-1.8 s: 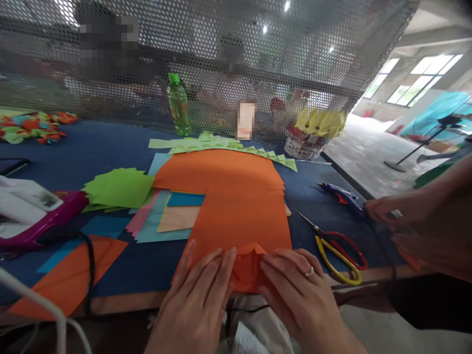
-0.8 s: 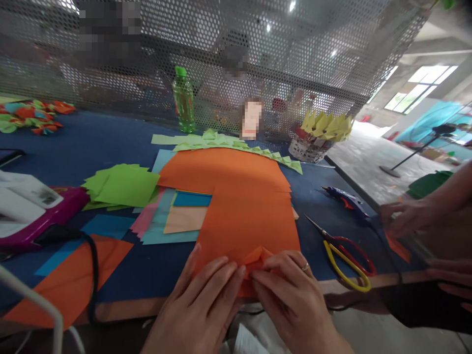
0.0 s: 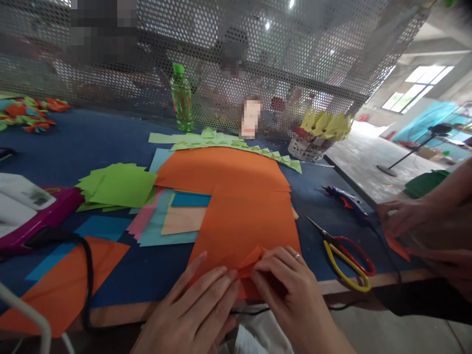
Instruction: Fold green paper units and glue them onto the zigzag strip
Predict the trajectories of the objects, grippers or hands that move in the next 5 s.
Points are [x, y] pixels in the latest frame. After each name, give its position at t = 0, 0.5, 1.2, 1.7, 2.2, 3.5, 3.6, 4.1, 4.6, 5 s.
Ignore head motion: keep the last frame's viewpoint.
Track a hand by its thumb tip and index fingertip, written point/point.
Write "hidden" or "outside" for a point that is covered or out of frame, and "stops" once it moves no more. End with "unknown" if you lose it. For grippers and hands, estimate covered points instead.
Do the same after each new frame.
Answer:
left hand: [233, 311]/[240, 286] [236, 303]/[242, 279] [237, 304]/[241, 278] [240, 304]/[240, 279] [243, 307]/[242, 276] [226, 298]/[237, 272] [222, 298]/[235, 272] [231, 281]/[238, 255] [256, 271]/[251, 269] [260, 267]/[252, 274]
right hand: [259, 271]/[255, 279] [259, 265]/[257, 277] [259, 264]/[258, 275] [259, 266]/[259, 276] [267, 265]/[272, 252] [263, 259]/[268, 259] [263, 259]/[270, 260] [265, 262]/[266, 264] [262, 272]/[265, 274] [263, 267]/[261, 268]

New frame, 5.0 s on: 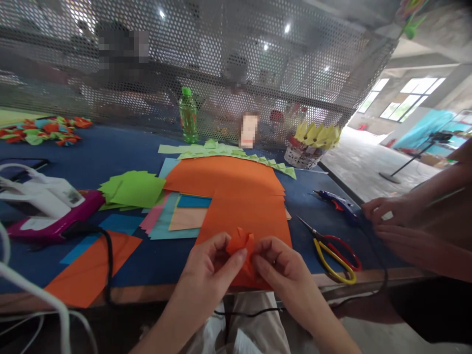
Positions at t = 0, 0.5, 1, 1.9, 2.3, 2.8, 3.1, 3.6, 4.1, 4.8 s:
left hand: [250, 252]/[244, 260] [246, 250]/[246, 249] [240, 248]/[244, 249] [229, 245]/[235, 247] [229, 240]/[234, 245] [227, 245]/[237, 249] [220, 248]/[236, 250] [223, 256]/[235, 250] [224, 261]/[235, 248] [206, 270]/[233, 246]
right hand: [254, 254]/[253, 257] [262, 259]/[257, 264] [256, 252]/[253, 255] [251, 247]/[247, 252] [250, 246]/[246, 252] [252, 248]/[245, 253] [252, 249]/[241, 254] [254, 253]/[241, 250] [253, 256]/[241, 258] [265, 262]/[244, 263]

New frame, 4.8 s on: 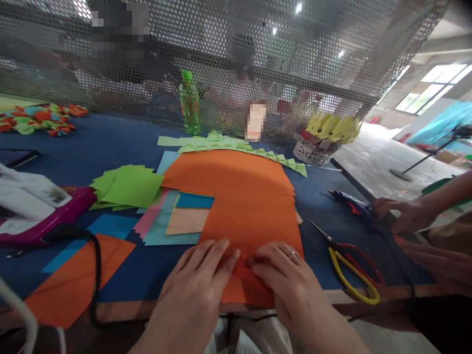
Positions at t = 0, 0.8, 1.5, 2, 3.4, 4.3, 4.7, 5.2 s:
left hand: [207, 282]/[238, 254] [211, 290]/[233, 258] [222, 276]/[233, 248] [235, 281]/[234, 263] [234, 256]/[240, 248] [236, 289]/[246, 275] [235, 288]/[247, 271] [229, 287]/[245, 268]
right hand: [275, 275]/[251, 276] [268, 305]/[246, 288] [260, 260]/[243, 248] [262, 260]/[243, 257] [257, 257]/[254, 260] [251, 253]/[249, 259] [257, 259]/[247, 259] [260, 259]/[246, 260]

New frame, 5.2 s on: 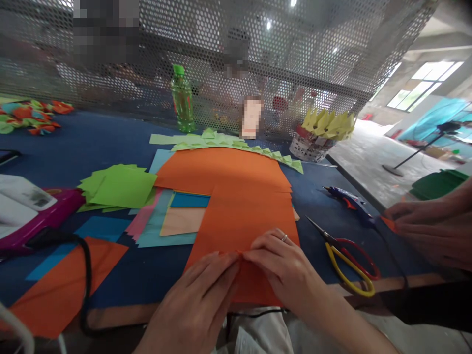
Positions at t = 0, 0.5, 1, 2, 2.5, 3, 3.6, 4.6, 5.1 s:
small folded orange paper unit: [240, 258] [242, 257] [251, 261] [249, 259] [252, 261] [251, 260] [244, 262] [236, 263] [242, 284]
left hand: [226, 287]/[242, 267] [223, 293]/[243, 271] [238, 290]/[249, 257] [249, 292]/[250, 262] [248, 303]/[249, 267] [254, 304]/[250, 262] [242, 291]/[232, 242] [199, 289]/[193, 246] [224, 293]/[236, 270]
right hand: [257, 257]/[243, 259] [258, 264]/[244, 262] [254, 275]/[249, 274] [268, 283]/[253, 258] [270, 273]/[259, 258] [264, 274]/[254, 261] [270, 274]/[256, 262] [257, 284]/[255, 263] [257, 299]/[252, 283]

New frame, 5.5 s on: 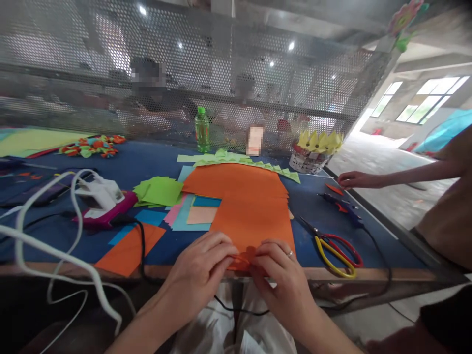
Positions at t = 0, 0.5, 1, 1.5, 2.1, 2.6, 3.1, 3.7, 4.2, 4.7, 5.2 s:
small folded orange paper unit: [243, 260] [246, 220] [246, 210] [270, 208] [268, 210] [243, 221] [244, 228] [241, 231] [242, 227] [239, 231] [235, 224]
left hand: [229, 255]/[240, 259] [249, 230]/[244, 230] [249, 220]/[245, 223] [253, 224]/[254, 229] [253, 224]/[254, 232] [251, 227]/[248, 225] [249, 230]/[249, 228] [245, 229]/[246, 230] [251, 234]/[251, 228] [250, 232]/[250, 235] [242, 223]/[242, 234]
right hand: [258, 265]/[250, 267] [255, 236]/[252, 242] [250, 225]/[249, 229] [264, 224]/[262, 227] [263, 232]/[261, 234] [259, 230]/[257, 238] [257, 235]/[256, 239] [260, 240]/[250, 240] [254, 236]/[255, 245] [248, 242]/[254, 252] [251, 241]/[252, 252]

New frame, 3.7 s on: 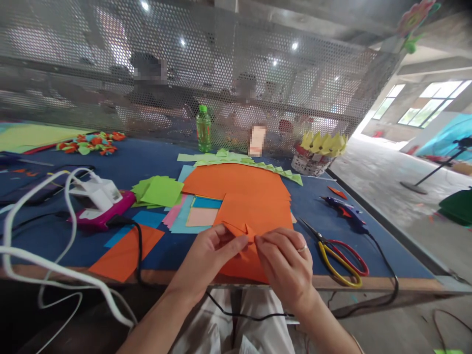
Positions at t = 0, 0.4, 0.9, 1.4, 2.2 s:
small folded orange paper unit: [243, 236] [244, 232] [240, 236] [236, 229] hidden
left hand: [248, 235]/[248, 235] [254, 240]/[254, 233] [252, 238]/[252, 241] [244, 228]/[244, 239] [217, 256]/[220, 250]
right hand: [262, 246]/[252, 246] [256, 242]/[257, 251] [250, 248]/[256, 259] [253, 247]/[254, 258] unknown

